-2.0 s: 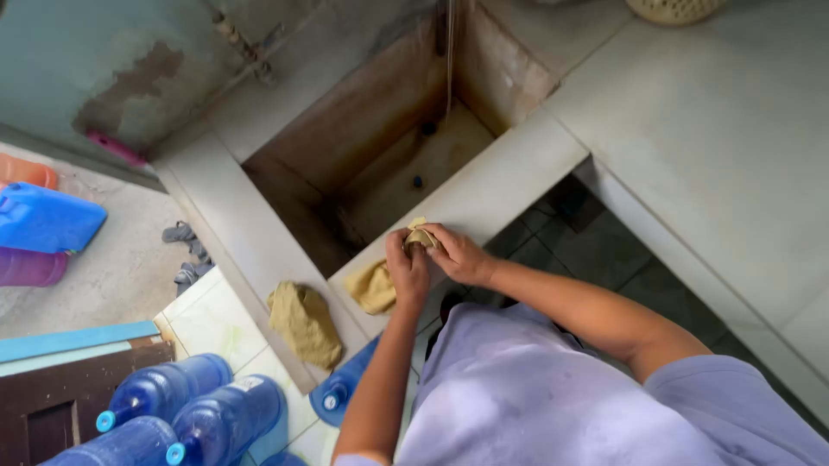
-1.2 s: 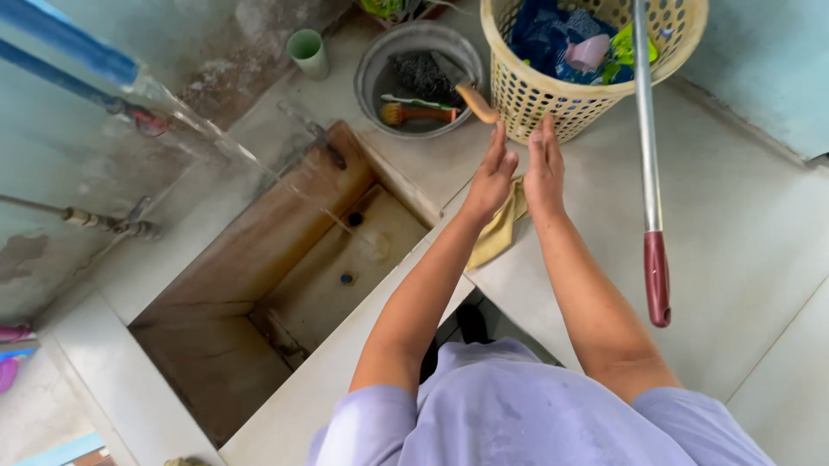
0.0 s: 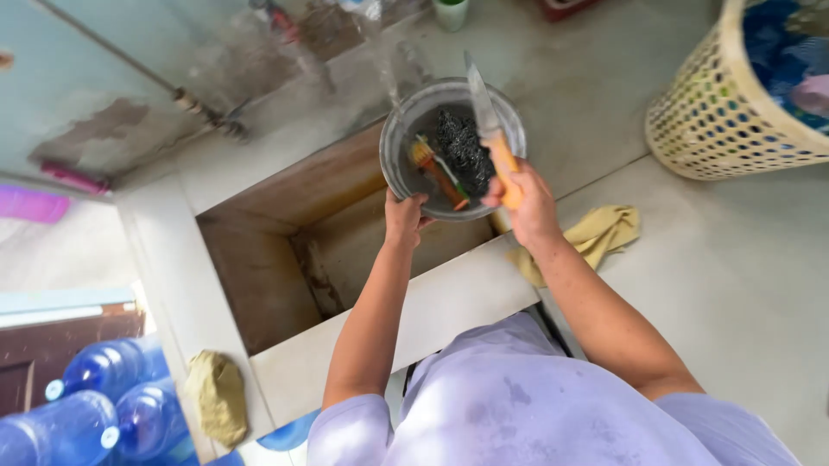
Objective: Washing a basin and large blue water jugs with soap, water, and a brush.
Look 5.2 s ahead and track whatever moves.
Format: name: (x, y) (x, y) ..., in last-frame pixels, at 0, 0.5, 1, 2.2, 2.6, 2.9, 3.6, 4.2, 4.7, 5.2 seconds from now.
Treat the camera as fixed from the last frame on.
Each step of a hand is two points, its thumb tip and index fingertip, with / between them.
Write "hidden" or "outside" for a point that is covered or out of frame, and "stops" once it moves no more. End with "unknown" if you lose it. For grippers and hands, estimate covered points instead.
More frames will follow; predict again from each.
round gray basin: (452, 149) (390, 179) (407, 186) (414, 172) (427, 168) (421, 172) (385, 170) (426, 174) (422, 190) (401, 187)
knife with orange handle: (492, 136) (403, 129) (512, 126) hidden (531, 167) stops
steel wool scourer: (464, 145) (395, 183) (412, 187) (495, 104) (542, 119) stops
orange scrub brush: (438, 173) (363, 204) (380, 209) (400, 207) (394, 183) (423, 186) (416, 162) (410, 141) (428, 152) (439, 135)
green and white toothbrush: (447, 172) (382, 209) (398, 211) (402, 194) (392, 161) (402, 178) (423, 211) (418, 154) (428, 159) (437, 138)
left hand: (423, 196)/(409, 179) (355, 221)/(351, 216) (375, 228)/(367, 221) (383, 219)/(370, 210) (393, 213)/(376, 202) (385, 213)/(373, 204) (334, 208)/(322, 161) (397, 214)/(399, 216) (394, 229)/(390, 225) (385, 236)/(392, 236)
right hand: (515, 174)/(497, 156) (398, 145)/(397, 154) (509, 145)/(528, 141) (492, 112)/(471, 88) (397, 207)/(398, 150) (400, 198)/(384, 191) (402, 185)/(405, 181) (399, 150)/(400, 142) (412, 170)/(408, 157) (419, 143)/(417, 128)

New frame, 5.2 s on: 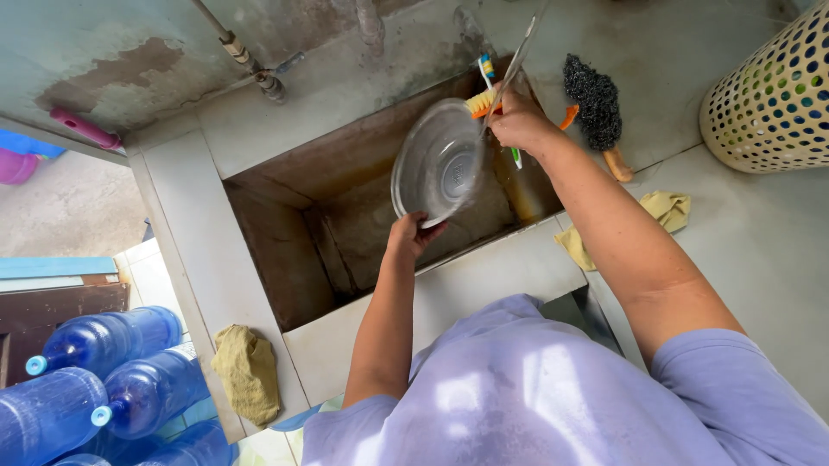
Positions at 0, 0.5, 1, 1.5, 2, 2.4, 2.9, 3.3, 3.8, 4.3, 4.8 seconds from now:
round gray basin: (438, 162) (476, 153) (487, 154) (504, 129) (511, 117) (525, 94) (486, 148) (475, 167) (479, 180) (478, 186) (480, 197)
orange scrub brush: (512, 111) (539, 124) (626, 153) (611, 153) stops
green and white toothbrush: (501, 114) (510, 99) (614, 129) stops
green detergent sachet: hidden hidden hidden outside outside outside (582, 144) (536, 177) (542, 194) (509, 200) (503, 214)
left hand: (423, 213)/(429, 214) (440, 193)/(423, 180) (450, 193)/(429, 177) (472, 171)/(451, 159) (483, 160)/(457, 149) (492, 144)/(474, 138) (457, 194)/(439, 184) (443, 212)/(426, 201) (442, 223)/(427, 211) (443, 231)/(427, 217) (442, 239)/(425, 222)
right hand: (491, 118)/(489, 101) (523, 130)/(518, 100) (610, 153)/(636, 114) (588, 2)/outside outside outside (599, 120)/(605, 93) (537, 196)/(541, 152) (558, 204)/(570, 185) (515, 196)/(531, 182) (512, 209)/(523, 196)

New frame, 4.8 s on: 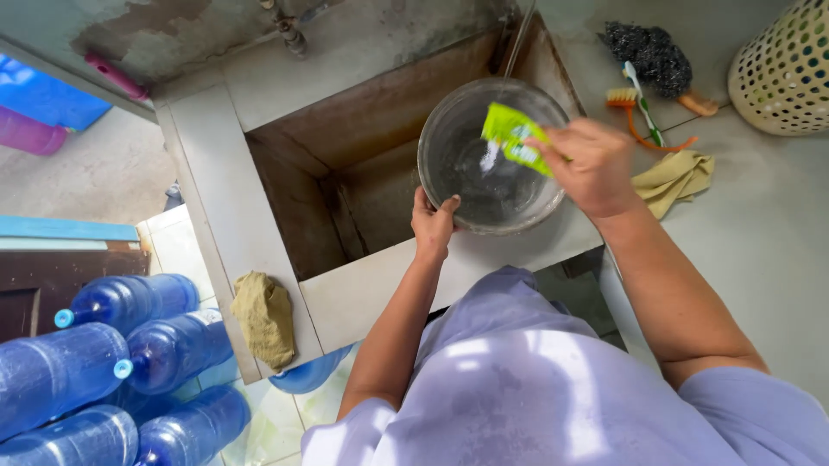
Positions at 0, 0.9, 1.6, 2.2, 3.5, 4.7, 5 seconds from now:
round gray basin: (495, 155) (494, 148) (510, 135) (523, 109) (538, 69) (555, 135) (575, 82)
knife with orange handle: (689, 100) (689, 100) (689, 100) (689, 100) (689, 100) (704, 129) (747, 73)
steel wool scourer: (648, 56) (648, 56) (648, 56) (648, 56) (648, 56) (665, 114) (681, 116)
orange scrub brush: (636, 128) (636, 128) (636, 128) (636, 128) (636, 128) (645, 153) (683, 141)
green detergent sachet: (521, 138) (551, 155) (634, 88) outside outside hidden hidden
left hand: (456, 197)/(439, 182) (455, 192)/(440, 181) (476, 179)/(459, 169) (493, 156)/(471, 148) (504, 119)/(485, 113) (510, 174)/(492, 164) (537, 126)/(516, 117)
right hand: (528, 144)/(539, 131) (561, 143)/(576, 135) (626, 107)/(642, 66) outside outside (633, 161)/(651, 140) (664, 131)/(683, 120)

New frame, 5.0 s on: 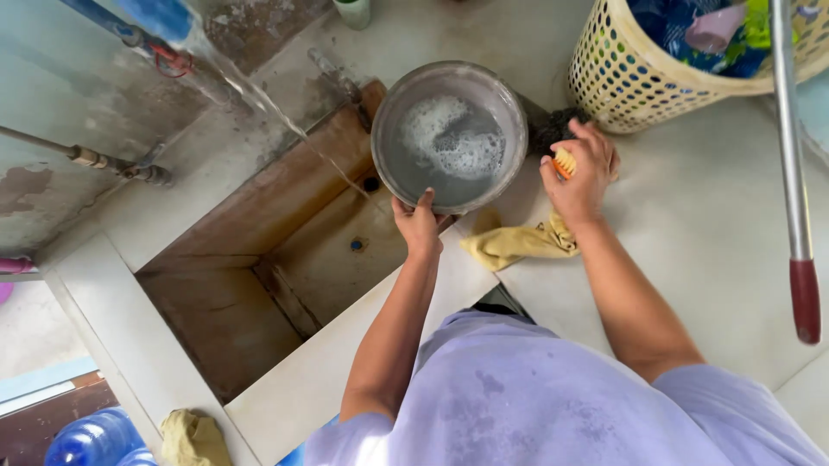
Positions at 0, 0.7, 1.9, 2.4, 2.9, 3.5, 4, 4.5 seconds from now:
round gray basin: (449, 137) (494, 93) (494, 93) (494, 93) (494, 93) (494, 93) hidden hidden
knife with orange handle: (544, 122) (544, 122) (544, 122) (544, 122) (609, 125) (574, 231) outside outside
steel wool scourer: (560, 128) (560, 128) (590, 123) (473, 85) (479, 88) (479, 88) hidden hidden
orange scrub brush: (565, 166) (513, 131) (499, 185) (499, 180) (502, 149) (502, 149) hidden hidden
left hand: (427, 190)/(409, 183) (470, 137)/(434, 101) (495, 123)/(497, 122) (480, 122)/(467, 109) (568, 136)/(573, 130) (484, 203)/(479, 206) (260, 447)/(255, 446) outside
right hand: (542, 164)/(553, 152) (478, 116)/(474, 82) (591, 138)/(596, 101) (501, 128)/(488, 68) (598, 151)/(601, 128) (575, 234)/(573, 216) (308, 425)/(288, 425) outside

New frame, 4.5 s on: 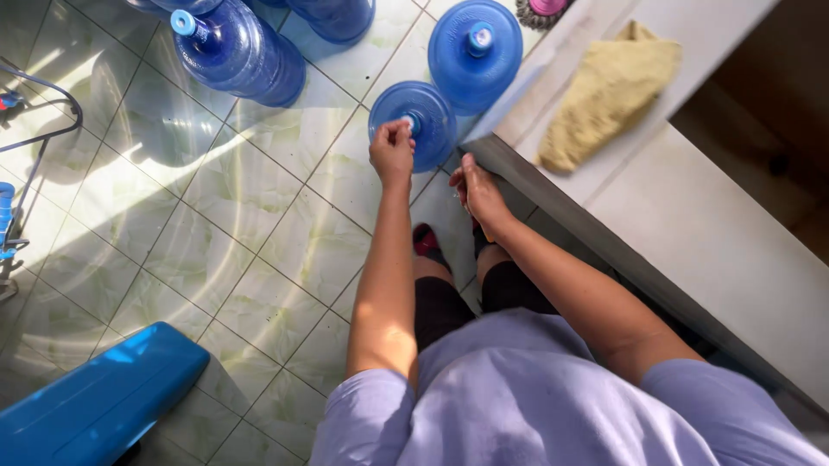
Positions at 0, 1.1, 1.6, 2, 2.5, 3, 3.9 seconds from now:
knife with orange handle: (471, 217) (432, 116) (634, 103) (642, 135) (655, 182) (438, 207) (432, 208)
large blue water jug: (412, 126) (421, 137) (421, 150) (421, 150) (421, 150) (421, 150) (434, 157)
blue jug cap: (409, 124) (423, 159) (543, 126) (572, 151) (612, 185) stops
left hand: (406, 122)/(408, 119) (418, 142)/(424, 150) (534, 131)/(556, 86) (584, 178)/(625, 160) (521, 137)/(536, 124) (407, 161)/(410, 147) (403, 173)/(419, 160)
right hand: (469, 155)/(453, 186) (431, 117)/(435, 142) (582, 110)/(660, 87) unknown

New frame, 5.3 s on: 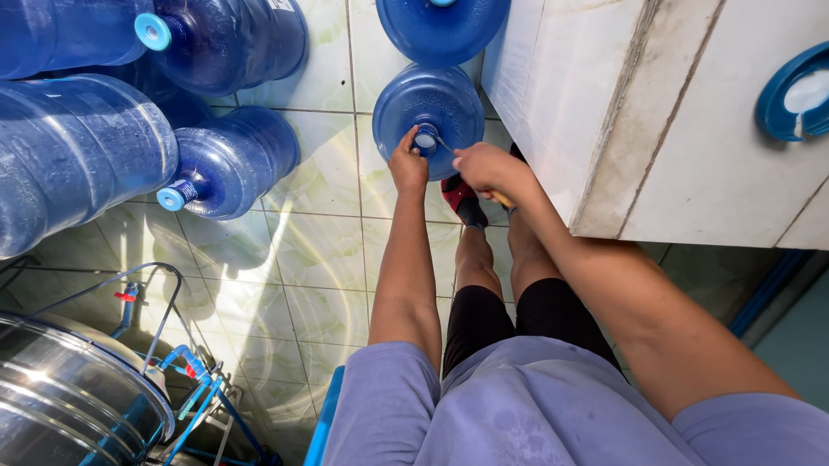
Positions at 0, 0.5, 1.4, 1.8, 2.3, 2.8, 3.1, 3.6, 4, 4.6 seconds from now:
knife with orange handle: (456, 154) (457, 144) (474, 187) (460, 165) (463, 149) (475, 193) (574, 310) outside (753, 178) (416, 105)
large blue water jug: (427, 120) (429, 111) (441, 122) (435, 118) (432, 130) (418, 164) stops
blue plastic neck seal: (425, 137) (426, 125) (433, 149) (429, 150) (430, 154) (405, 189) (419, 245) (659, 346) hidden hidden
left hand: (413, 153)/(415, 127) (414, 149)/(415, 124) (416, 160)/(423, 137) (415, 160)/(419, 137) (417, 165)/(421, 144) (401, 181)/(403, 166) (404, 194)/(417, 189) (513, 124)/(532, 172) (471, 81)/(501, 115) (368, 40)/(377, 58)
right hand: (455, 166)/(452, 155) (471, 174)/(463, 146) (487, 202)/(479, 188) (470, 178)/(465, 164) (476, 172)/(455, 147) (492, 229)/(488, 196) (569, 320)/(580, 262) outside (703, 226)/(803, 120) (403, 134)/(409, 107)

